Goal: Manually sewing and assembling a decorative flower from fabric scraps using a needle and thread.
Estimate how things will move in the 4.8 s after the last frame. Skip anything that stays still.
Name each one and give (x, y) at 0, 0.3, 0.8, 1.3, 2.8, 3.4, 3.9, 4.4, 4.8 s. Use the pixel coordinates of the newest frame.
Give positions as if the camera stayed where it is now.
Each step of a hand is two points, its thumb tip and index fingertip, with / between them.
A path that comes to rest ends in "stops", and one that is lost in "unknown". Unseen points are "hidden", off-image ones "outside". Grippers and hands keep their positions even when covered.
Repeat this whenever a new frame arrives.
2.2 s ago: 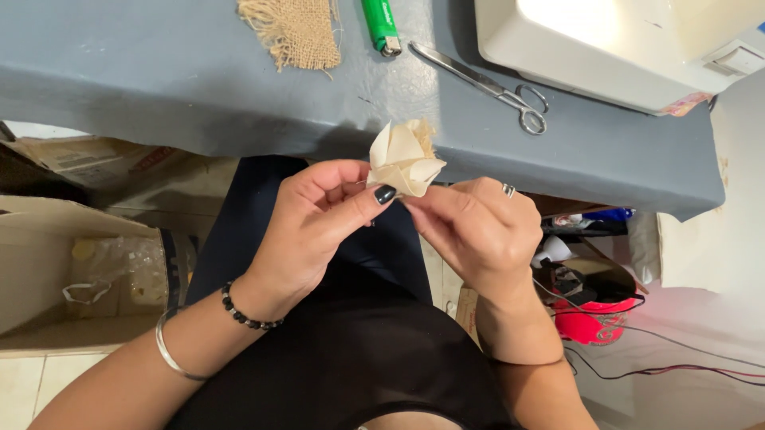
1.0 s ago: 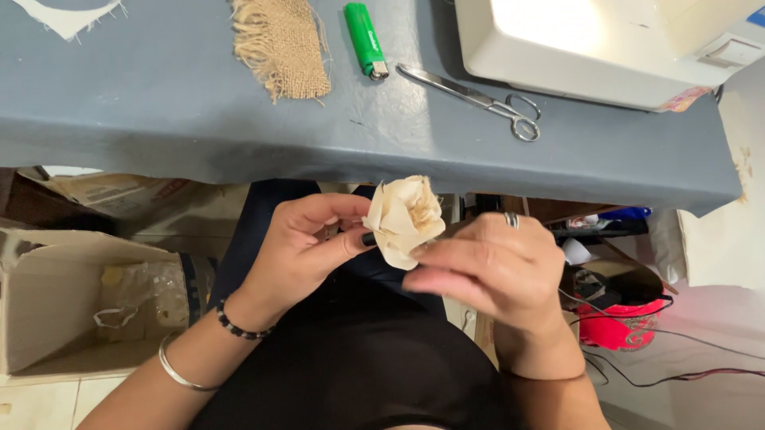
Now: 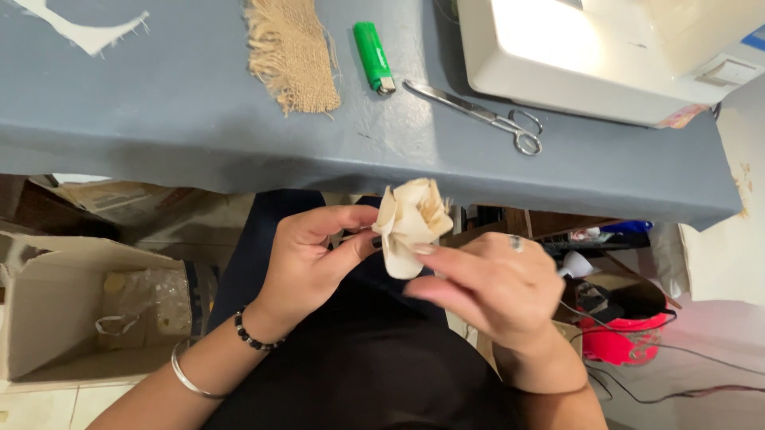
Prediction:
cream fabric flower on a wooden stick: (412, 225) (411, 234) (398, 231) (361, 216) (437, 254) (383, 190) (352, 184) (364, 195) (393, 211)
thin white thread: hidden hidden hidden (409, 241) (397, 219) (410, 240) (405, 262) (401, 230) (394, 239)
left hand: (387, 238)/(385, 213) (390, 243)/(388, 217) (372, 238)/(374, 213) (359, 237)/(362, 218) (392, 259)/(405, 247) (358, 221)/(365, 203) (346, 217)/(343, 202) (347, 213)/(347, 197) (353, 219)/(355, 197)
right hand: (416, 273)/(416, 247) (430, 247)/(435, 246) (420, 267)/(420, 273) (426, 251)/(426, 234) (400, 178)/(394, 183) (443, 254)/(427, 251) (456, 320)/(437, 317) (416, 237)/(409, 224) (402, 268)/(404, 265)

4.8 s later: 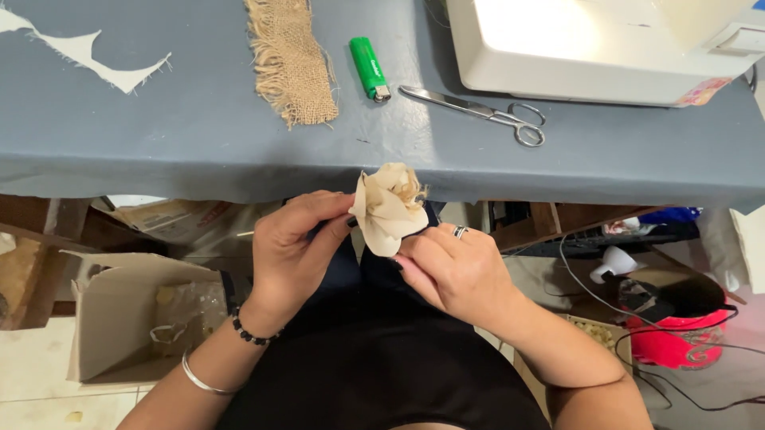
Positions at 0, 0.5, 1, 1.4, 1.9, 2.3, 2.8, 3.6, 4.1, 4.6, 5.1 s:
cream fabric flower on a wooden stick: (390, 207) (388, 190) (401, 277) (391, 279) (397, 295) (397, 306) (404, 306) (362, 274) (365, 267) (301, 287) (316, 282)
thin white thread: (389, 232) (377, 243) (376, 257) (376, 265) (377, 273) (385, 279) (363, 266) (330, 246) (332, 240) (337, 242) (342, 244)
left hand: (354, 217)/(353, 196) (354, 212)/(350, 197) (368, 270)/(374, 257) (374, 271)/(384, 261) (373, 280)/(385, 273) (378, 286)/(395, 279) (376, 287)/(386, 282) (348, 277)/(359, 271) (348, 274)/(358, 266) (339, 256)/(377, 287) (331, 240)/(344, 243)
right hand: (400, 260)/(404, 258) (389, 260)/(395, 267) (427, 294)/(430, 258) (390, 317)/(386, 278) (414, 288)/(408, 272) (402, 291)/(404, 284) (427, 323)/(423, 289) (415, 292)/(408, 277) (420, 243)/(404, 237) (408, 243)/(399, 236) (386, 266)/(389, 255)

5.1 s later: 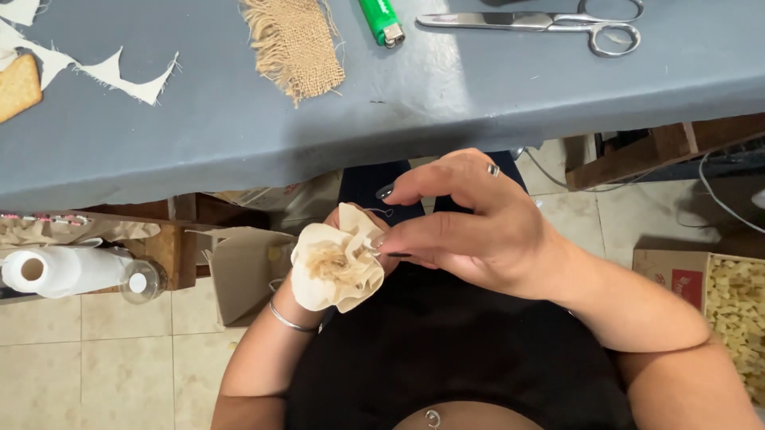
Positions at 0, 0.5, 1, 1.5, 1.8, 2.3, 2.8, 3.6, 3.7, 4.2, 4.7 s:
cream fabric flower on a wooden stick: (338, 262) (328, 148) (444, 181) (576, 279) (560, 303) (528, 299) (491, 260) (462, 189) (462, 185) (466, 180) (471, 244)
thin white thread: (378, 211) (409, 222) (446, 236) (493, 252) (490, 261) (497, 237) (505, 215) (476, 221) (473, 222) (455, 225) (454, 228)
left hand: (364, 210)/(382, 209) (353, 191)/(357, 192) (432, 218)/(435, 213) (513, 287)/(540, 284) (502, 297)/(520, 304) (481, 299)/(498, 304) (447, 254)/(444, 272) (421, 202)/(433, 188) (419, 200)/(432, 181) (422, 197)/(439, 187) (430, 226)/(448, 226)
right hand: (388, 252)/(389, 240) (425, 184)/(402, 152) (391, 188)/(342, 170) (476, 224)/(473, 228) (474, 253)/(420, 218) (472, 206)/(470, 206) (499, 193)/(495, 188) (484, 221)/(472, 221) (491, 223)/(483, 230) (465, 242)/(481, 252) (455, 203)/(466, 217)

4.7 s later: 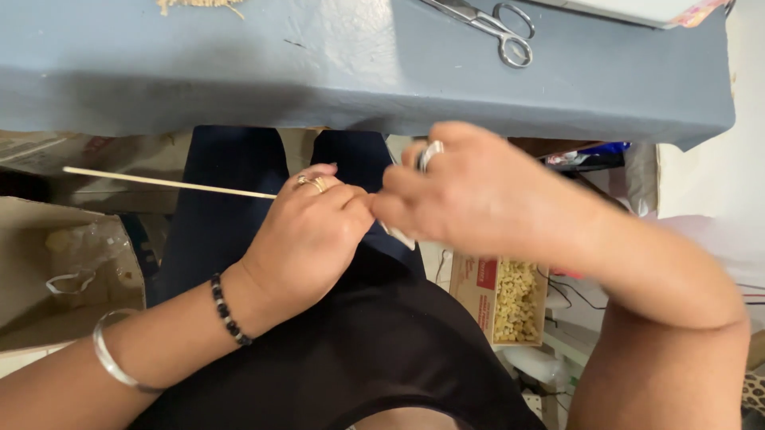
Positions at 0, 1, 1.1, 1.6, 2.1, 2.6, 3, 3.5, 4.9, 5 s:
cream fabric flower on a wooden stick: (400, 234) (382, 167) (388, 168) (393, 166) (338, 123) (354, 102) (363, 117) (384, 218) (346, 215) (344, 216)
thin white thread: (378, 216) (372, 222) (376, 224) (368, 207) (358, 187) (347, 165) (345, 184) hidden hidden hidden
left hand: (359, 213)/(375, 214) (340, 189)/(348, 173) (350, 186)/(353, 174) (347, 191)/(363, 179) (314, 161)/(316, 144) (322, 143)/(319, 121) (323, 148)/(321, 136) (342, 213)/(323, 231) (273, 244)/(275, 249) (260, 245)/(273, 246)
right hand: (393, 190)/(404, 205) (384, 242)/(388, 246) (383, 269)/(390, 254) (371, 286)/(355, 293) (359, 218)/(370, 130) (357, 166)/(356, 158) (373, 190)/(359, 188) (351, 145)/(343, 163) (310, 221)/(320, 177) (310, 224)/(322, 177)

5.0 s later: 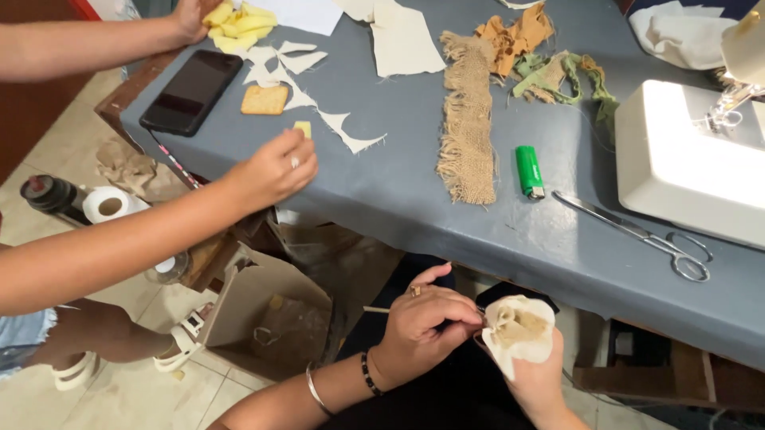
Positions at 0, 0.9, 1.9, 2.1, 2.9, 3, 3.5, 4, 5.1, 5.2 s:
cream fabric flower on a wooden stick: (518, 332) (533, 320) (531, 316) (544, 331) (623, 333) (624, 332) (622, 322) (614, 308) (573, 272) (571, 277)
left hand: (473, 316)/(476, 322) (310, 149)/(284, 122) (427, 297)/(458, 316) (491, 337)/(525, 359) (605, 365)/(604, 382) (522, 351)/(530, 352) (392, 335)/(370, 310) (571, 321)/(591, 282) (540, 286)/(552, 282) (541, 291)/(553, 286)
right hand: (483, 337)/(501, 308) (515, 313)/(517, 299) (504, 329)/(509, 307) (507, 332)/(515, 315) (592, 327)/(592, 325) (596, 342)/(606, 311) (597, 322)/(621, 309) (588, 318)/(603, 308) (616, 287)/(618, 284) (614, 288)/(621, 279)

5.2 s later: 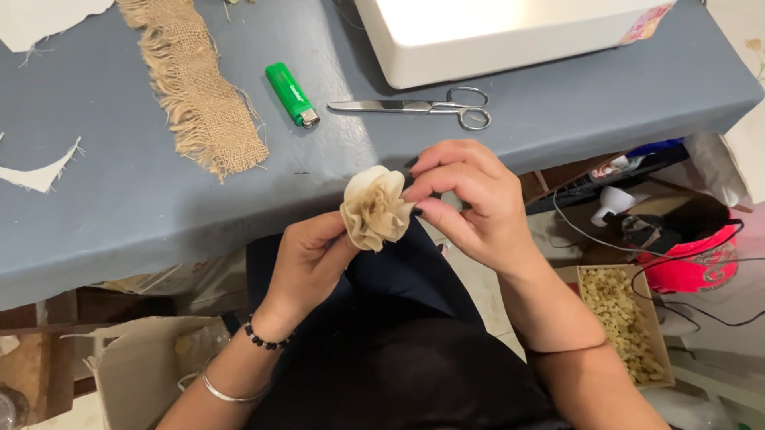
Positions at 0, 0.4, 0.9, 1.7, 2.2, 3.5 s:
cream fabric flower on a wooden stick: (377, 208) (374, 209) (369, 176) (379, 172) (364, 166) (417, 305)
left hand: (364, 230)/(373, 218) (369, 235)/(379, 227) (363, 210)/(385, 222) (371, 209)/(386, 202) (367, 207)/(378, 197) (373, 298)/(380, 287)
right hand: (409, 204)/(410, 192) (402, 235)/(401, 229) (397, 183)/(407, 182) (387, 194)/(396, 176) (405, 199)/(419, 187) (408, 332)/(430, 292)

